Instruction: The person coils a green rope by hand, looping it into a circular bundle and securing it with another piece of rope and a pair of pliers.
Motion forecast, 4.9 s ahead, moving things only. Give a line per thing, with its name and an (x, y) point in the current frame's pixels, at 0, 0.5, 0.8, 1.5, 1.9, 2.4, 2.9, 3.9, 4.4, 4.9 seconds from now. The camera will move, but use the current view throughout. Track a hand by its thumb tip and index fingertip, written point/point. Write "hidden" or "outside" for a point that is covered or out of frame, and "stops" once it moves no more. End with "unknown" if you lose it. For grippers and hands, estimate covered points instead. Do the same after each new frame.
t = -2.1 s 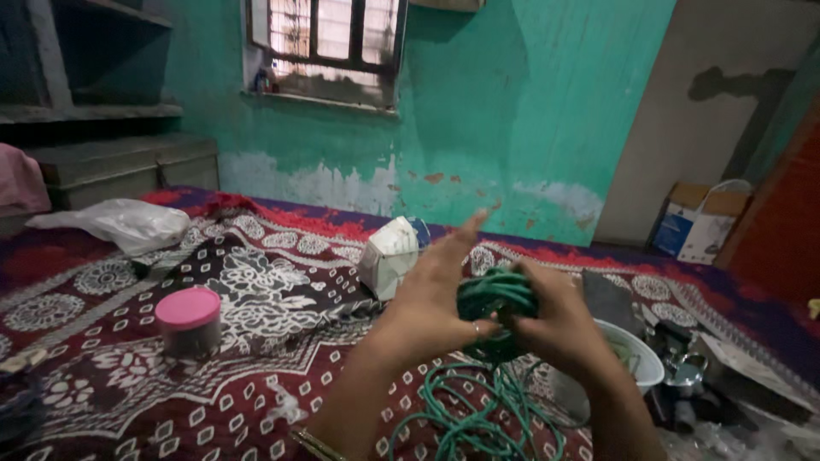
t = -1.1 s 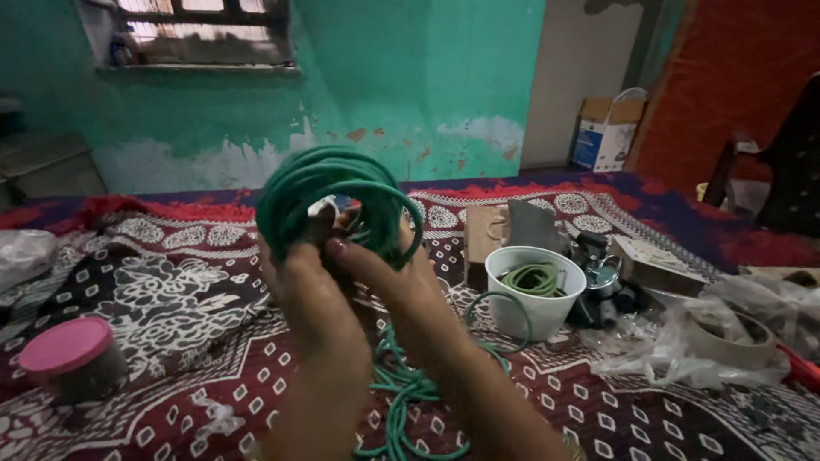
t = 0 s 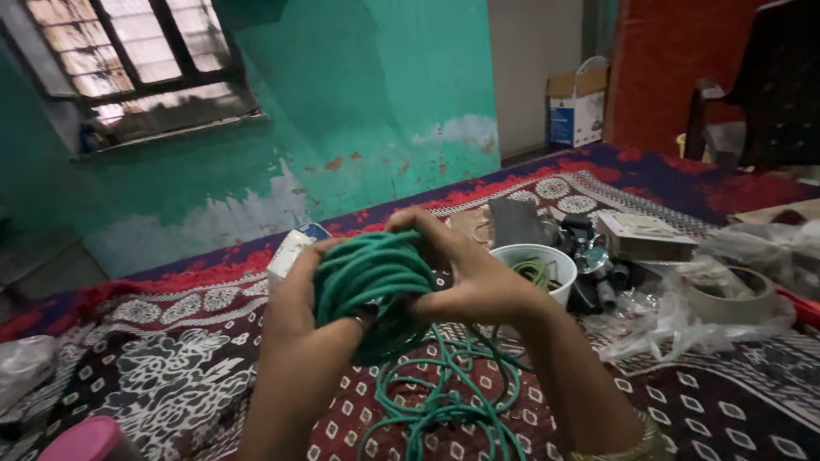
green rope coil: (373, 295) (332, 266) (333, 258) (386, 289) (405, 323) (327, 284) (315, 266) (403, 328) (325, 276) (334, 255)
left hand: (364, 319)/(355, 245) (322, 297)/(296, 260) (318, 297)/(340, 271) (386, 322)/(268, 212) (397, 359)/(388, 220) (314, 286)/(293, 237) (301, 277)/(321, 264) (385, 348)/(391, 251) (303, 292)/(284, 253) (314, 291)/(336, 268)
right hand: (417, 312)/(387, 236) (355, 277)/(339, 241) (345, 284)/(349, 232) (399, 305)/(404, 270) (421, 344)/(393, 304) (353, 330)/(348, 232) (314, 303)/(337, 247) (407, 337)/(388, 267) (340, 305)/(335, 247) (347, 298)/(364, 235)

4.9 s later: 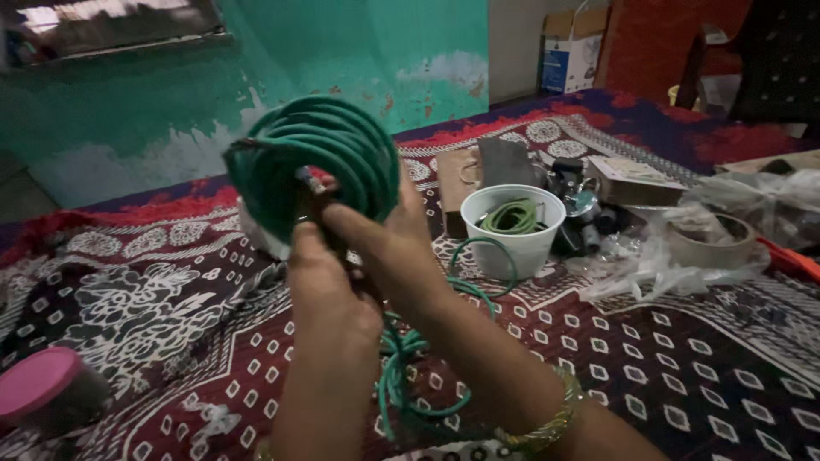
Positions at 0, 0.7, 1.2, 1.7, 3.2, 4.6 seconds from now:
green rope coil: (316, 169) (377, 234) (240, 182) (85, 213) (282, 189) (356, 253)
left hand: (294, 210)/(318, 188) (351, 253)/(360, 165) (207, 190)/(155, 148) (35, 222)/outside (267, 201)/(230, 147) (366, 279)/(318, 147)
right hand: (330, 212)/(351, 147) (401, 256)/(362, 181) (359, 296)/(341, 256) (492, 130)/(491, 131) (309, 243)/(326, 132) (360, 263)/(338, 171)

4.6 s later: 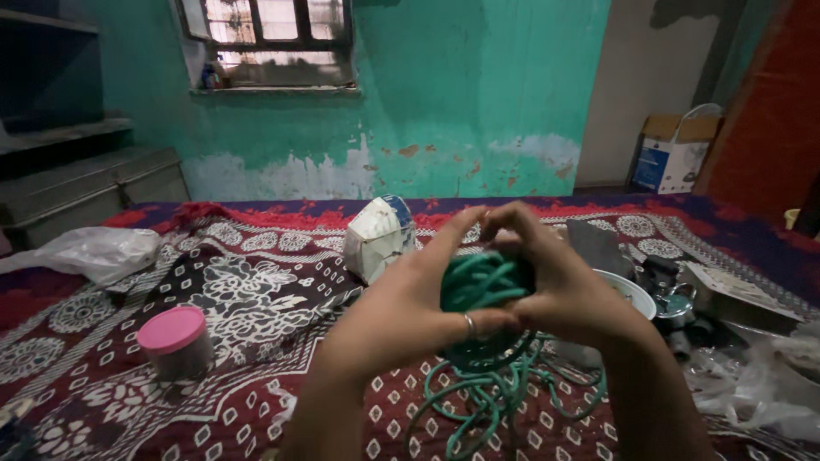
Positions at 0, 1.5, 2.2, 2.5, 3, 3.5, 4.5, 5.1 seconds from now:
green rope coil: (488, 306) (439, 267) (363, 253) (361, 252) (361, 251) (247, 252) (416, 239) (450, 226)
left hand: (507, 332)/(474, 212) (410, 264)/(417, 211) (346, 242)/(325, 206) (342, 239)/(321, 198) (345, 236)/(323, 201) (237, 236)/(212, 216) (403, 229)/(378, 186) (424, 254)/(435, 247)
right hand: (486, 315)/(481, 234) (523, 302)/(490, 249) (511, 328)/(509, 327) (481, 318)/(462, 283) (428, 366)/(408, 353) (696, 172)/(688, 161) (434, 284)/(429, 225) (475, 255)/(487, 205)

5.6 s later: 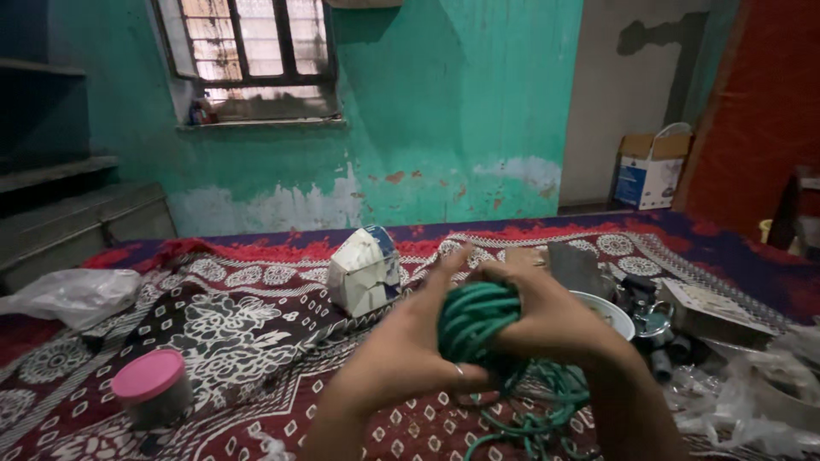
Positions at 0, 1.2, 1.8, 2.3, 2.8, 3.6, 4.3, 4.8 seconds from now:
green rope coil: (483, 330) (416, 268) (465, 322) (468, 367) (363, 290) (334, 288) (352, 291) (384, 271)
left hand: (483, 387)/(464, 245) (389, 291)/(380, 269) (481, 351)/(392, 216) (458, 369)/(461, 266) (348, 277)/(330, 238) (309, 274)/(288, 234) (346, 288)/(331, 228) (362, 283)/(320, 241)
right hand: (485, 339)/(467, 283) (420, 297)/(414, 267) (488, 337)/(474, 279) (473, 378)/(457, 293) (550, 276)/(531, 281) (485, 323)/(489, 327) (474, 274)/(449, 281) (413, 325)/(383, 306)

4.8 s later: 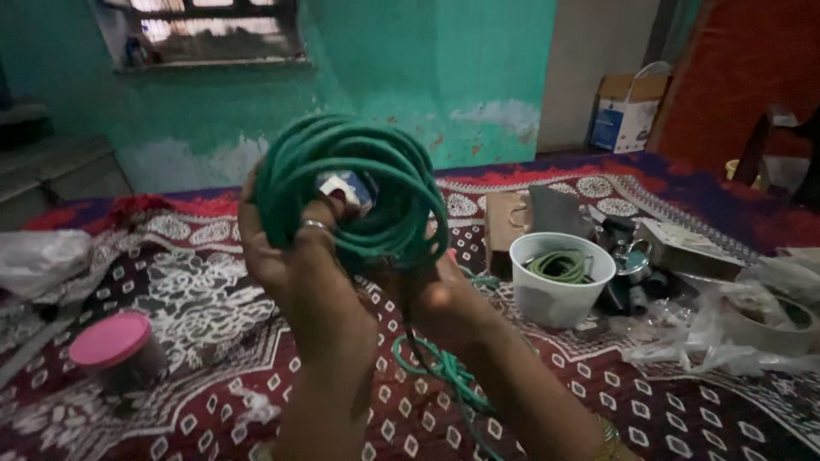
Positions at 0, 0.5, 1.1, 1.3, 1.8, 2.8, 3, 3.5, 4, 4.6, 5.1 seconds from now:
green rope coil: (351, 196) (445, 194) (463, 300) (457, 282) (412, 218) (442, 261) (418, 255) (293, 231) (263, 226) (362, 254) (383, 235)
left hand: (325, 208)/(273, 162) (414, 220)/(401, 219) (456, 330)/(462, 183) (454, 302)/(449, 174) (398, 214)/(373, 147) (409, 277)/(425, 177) (385, 251)/(400, 198) (274, 224)/(252, 186) (228, 217)/(198, 183) (335, 240)/(326, 192) (368, 219)/(347, 179)
right hand: (385, 252)/(353, 237) (462, 195)/(464, 177) (459, 316)/(438, 251) (451, 290)/(441, 212) (421, 214)/(435, 161) (448, 277)/(426, 211) (437, 260)/(422, 206) (509, 205)/(508, 217) (523, 260)/(527, 236) (434, 204)/(444, 146) (395, 242)/(397, 189)

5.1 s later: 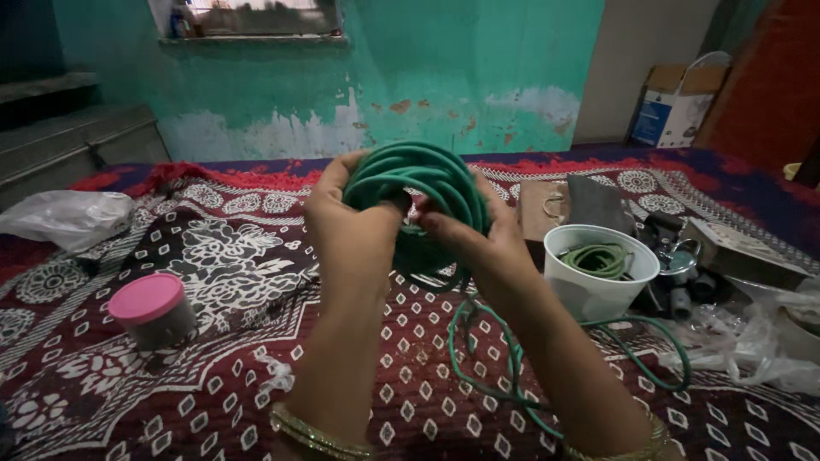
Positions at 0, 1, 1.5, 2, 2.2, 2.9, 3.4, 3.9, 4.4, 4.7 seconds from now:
green rope coil: (418, 213) (437, 233) (412, 232) (413, 188) (447, 190) (491, 259) (480, 272) (454, 218) (294, 170) (312, 195)
left hand: (404, 195)/(386, 152) (409, 217)/(402, 166) (403, 213)/(390, 168) (388, 176)/(362, 150) (410, 193)/(391, 166) (476, 287)/(494, 162) (466, 275)/(479, 178) (448, 207)/(439, 126) (269, 170)/(250, 131) (290, 176)/(272, 132)
right hand: (430, 220)/(435, 166) (459, 242)/(461, 159) (426, 219)/(422, 173) (446, 202)/(430, 193) (468, 199)/(467, 170) (484, 279)/(473, 199) (487, 272)/(478, 193) (482, 254)/(468, 161) (695, 124)/(692, 141) (603, 201)/(614, 189)

